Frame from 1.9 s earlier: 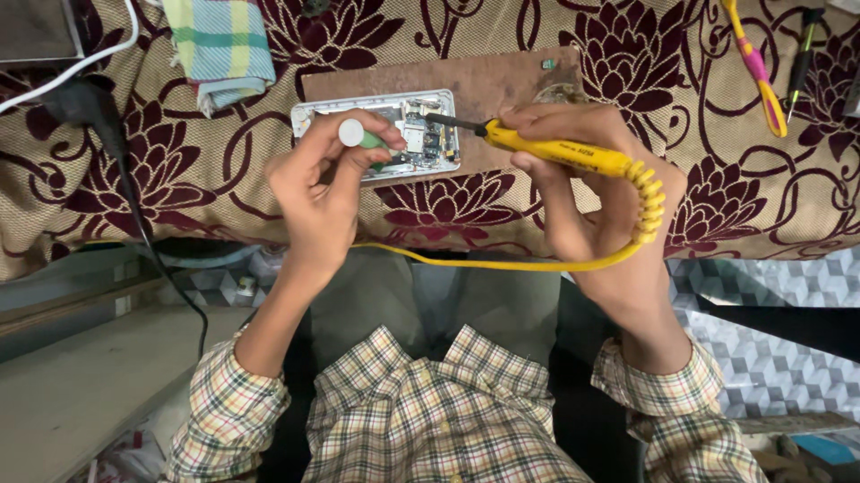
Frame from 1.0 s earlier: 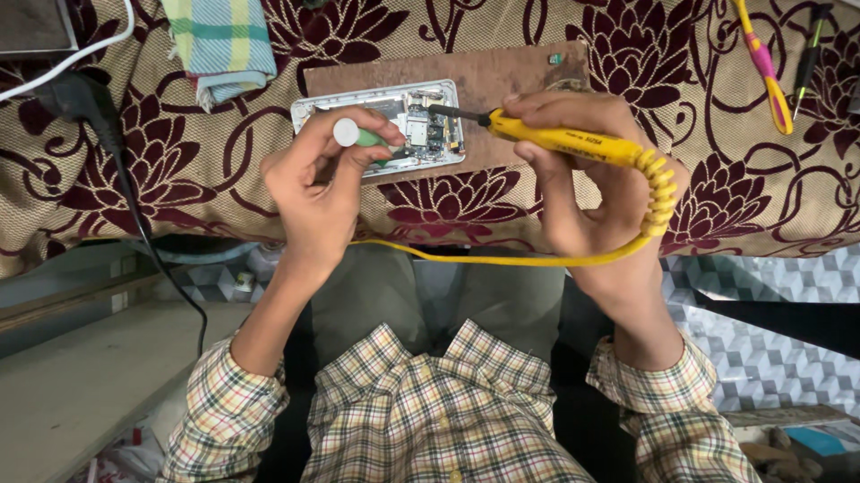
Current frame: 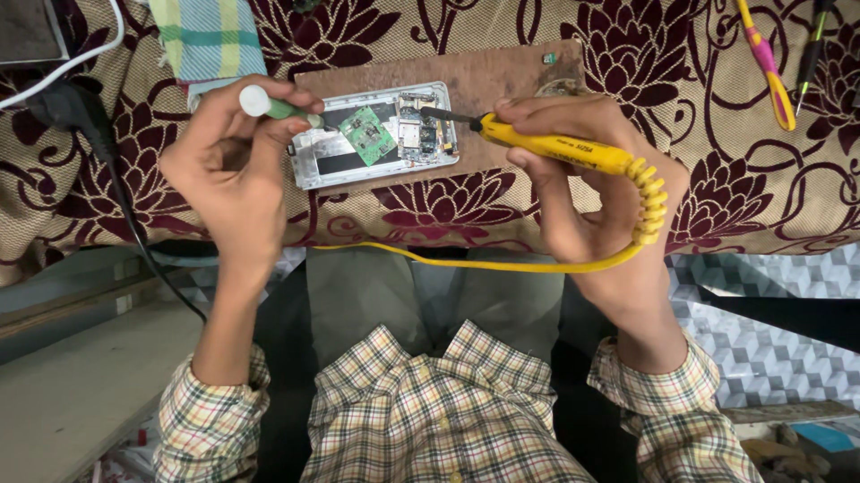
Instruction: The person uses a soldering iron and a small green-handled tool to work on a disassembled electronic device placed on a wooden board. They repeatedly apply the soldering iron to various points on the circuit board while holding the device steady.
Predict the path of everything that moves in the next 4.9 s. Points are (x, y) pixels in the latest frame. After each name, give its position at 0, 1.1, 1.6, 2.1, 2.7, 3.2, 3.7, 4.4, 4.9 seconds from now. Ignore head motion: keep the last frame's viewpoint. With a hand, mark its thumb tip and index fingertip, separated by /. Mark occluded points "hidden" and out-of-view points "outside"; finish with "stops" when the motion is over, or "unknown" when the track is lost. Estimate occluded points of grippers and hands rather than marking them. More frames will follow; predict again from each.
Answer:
green-handled screwdriver with white cap: (281, 110) (345, 81) (341, 79) (332, 77) (334, 79) (321, 80) (346, 102) (343, 108) (326, 97)
left hand: (281, 104)/(284, 87) (337, 79)/(351, 51) (334, 78)/(345, 50) (333, 77)/(336, 57) (332, 78)/(338, 62) (325, 79)/(336, 67) (336, 105)/(352, 84) (337, 107)/(353, 94) (318, 93)/(333, 82)

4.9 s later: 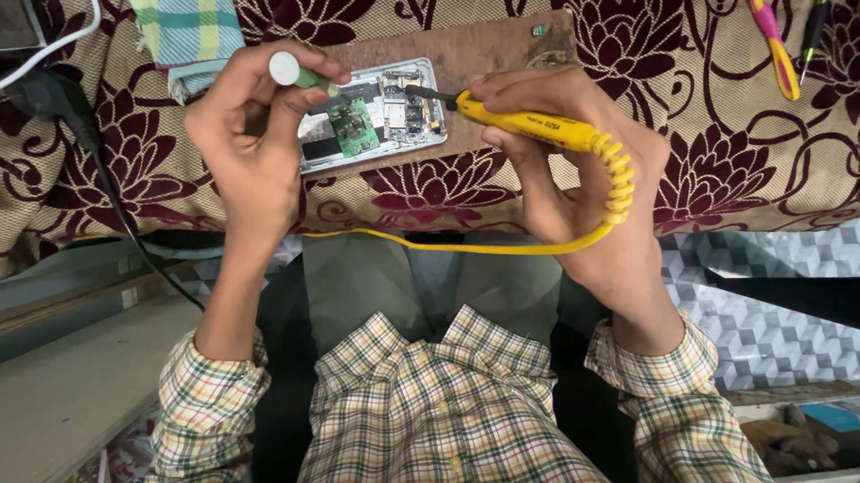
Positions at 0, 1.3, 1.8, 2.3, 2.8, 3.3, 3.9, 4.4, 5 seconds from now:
green-handled screwdriver with white cap: (308, 79) (308, 70) (293, 70) (298, 65) (299, 67) (302, 83) (261, 104) (288, 113) (313, 77)
left hand: (299, 75)/(314, 64) (307, 70)/(310, 43) (296, 73)/(299, 48) (298, 64)/(300, 38) (297, 66)/(301, 42) (302, 81)/(306, 58) (264, 104)/(265, 79) (289, 114)/(293, 94) (307, 76)/(316, 50)

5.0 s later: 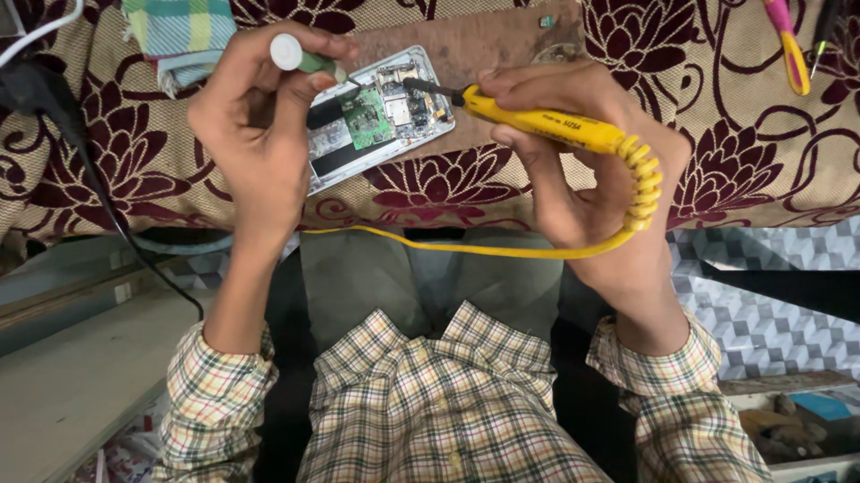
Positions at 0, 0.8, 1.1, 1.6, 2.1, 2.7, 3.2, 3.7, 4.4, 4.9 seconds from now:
yellow soldering iron: (539, 121) (541, 119) (541, 120) (539, 121) (543, 118) (545, 119) (546, 117) (547, 118) (703, 65) (729, 52)
green-handled screwdriver with white cap: (312, 63) (299, 75) (283, 68) (331, 87) (337, 92) (285, 78) (294, 90) (291, 87) (278, 132) (307, 235)
small green circuit board: (365, 117) (368, 123) (368, 127) (367, 130) (366, 132) (354, 133) (359, 139) stops
left hand: (305, 63)/(315, 35) (300, 74)/(303, 49) (282, 67)/(289, 38) (325, 84)/(337, 72) (326, 95)/(341, 81) (288, 77)/(291, 56) (295, 88)/(295, 69) (296, 86)/(293, 66) (279, 126)/(273, 108) (308, 237)/(315, 221)
right hand: (500, 125)/(509, 94) (501, 119)/(512, 102) (496, 124)/(513, 102) (500, 124)/(507, 98) (500, 119)/(511, 97) (503, 120)/(512, 98) (508, 122)/(514, 92) (506, 120)/(516, 97) (661, 89)/(672, 67) (702, 79)/(716, 70)

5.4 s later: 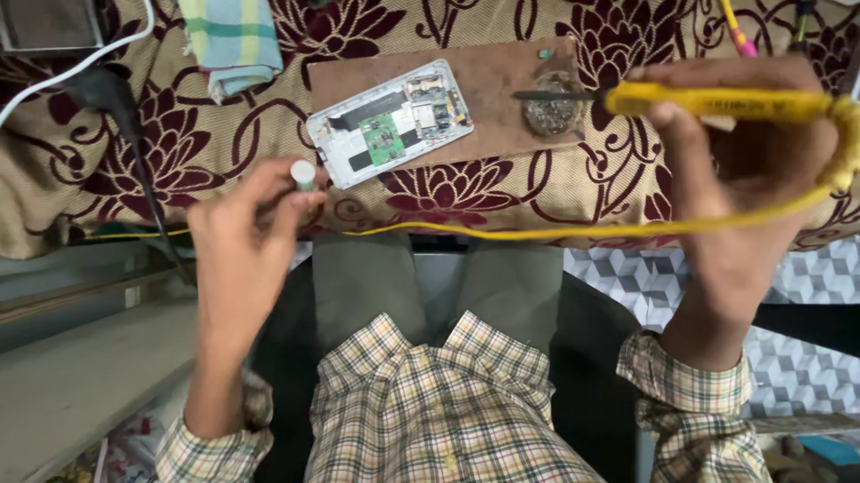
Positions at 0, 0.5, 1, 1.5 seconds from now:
yellow soldering iron: (699, 102) (526, 151) (518, 156) (516, 156)
green-handled screwdriver with white cap: (306, 182) (326, 131) (331, 132) (337, 133)
left hand: (302, 194)/(306, 170) (325, 131)/(329, 114) (321, 130)/(338, 113) (331, 130)/(345, 111)
right hand: (659, 98)/(692, 85) (504, 152)/(513, 128) (497, 163)/(502, 134) (496, 165)/(496, 139)

